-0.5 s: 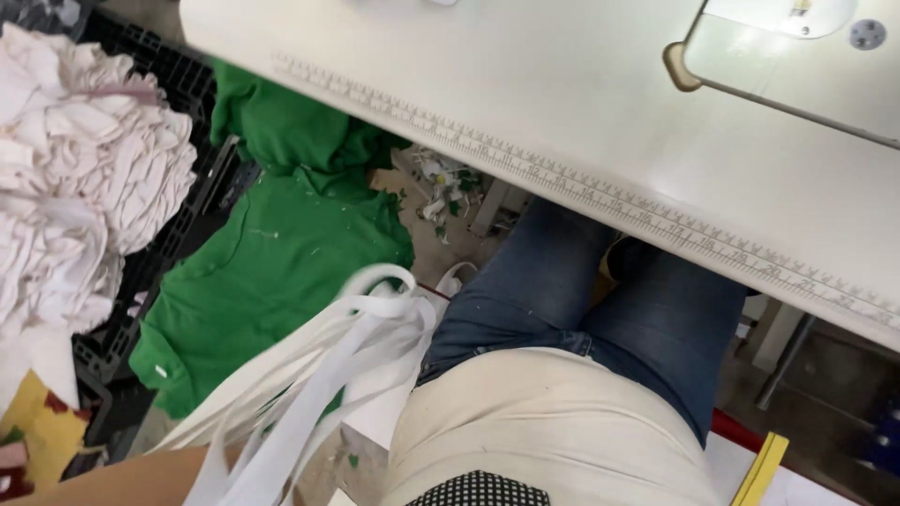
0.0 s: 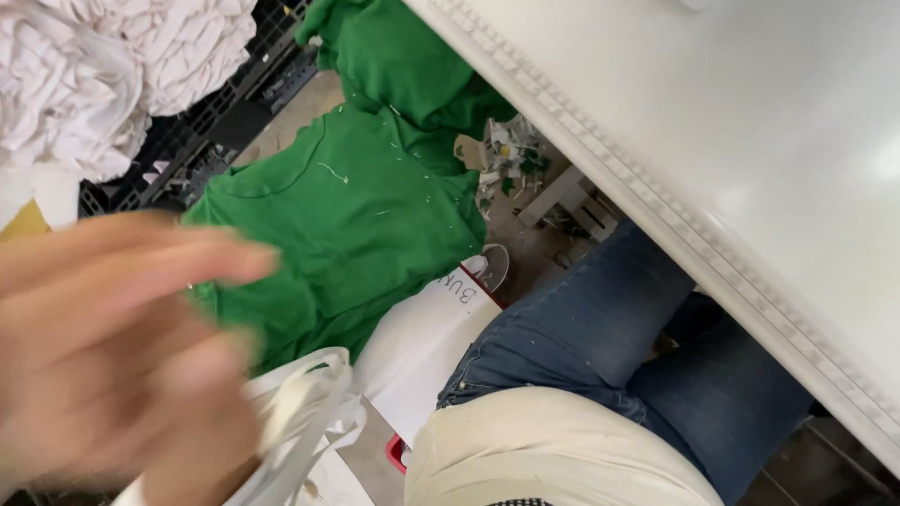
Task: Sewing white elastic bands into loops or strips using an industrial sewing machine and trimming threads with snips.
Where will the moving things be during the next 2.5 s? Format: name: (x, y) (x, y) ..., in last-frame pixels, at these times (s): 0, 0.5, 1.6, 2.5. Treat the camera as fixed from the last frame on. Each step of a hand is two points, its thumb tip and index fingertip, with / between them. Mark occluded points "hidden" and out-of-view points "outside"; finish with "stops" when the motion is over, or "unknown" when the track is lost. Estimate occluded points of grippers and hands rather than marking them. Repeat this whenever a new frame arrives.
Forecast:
bundle of white elastic bands: (300, 426) (284, 368) (366, 215) (252, 196)
left hand: (233, 323)/(255, 263) (462, 247)/(466, 235) (356, 284)/(377, 251) (505, 289)/(498, 289)

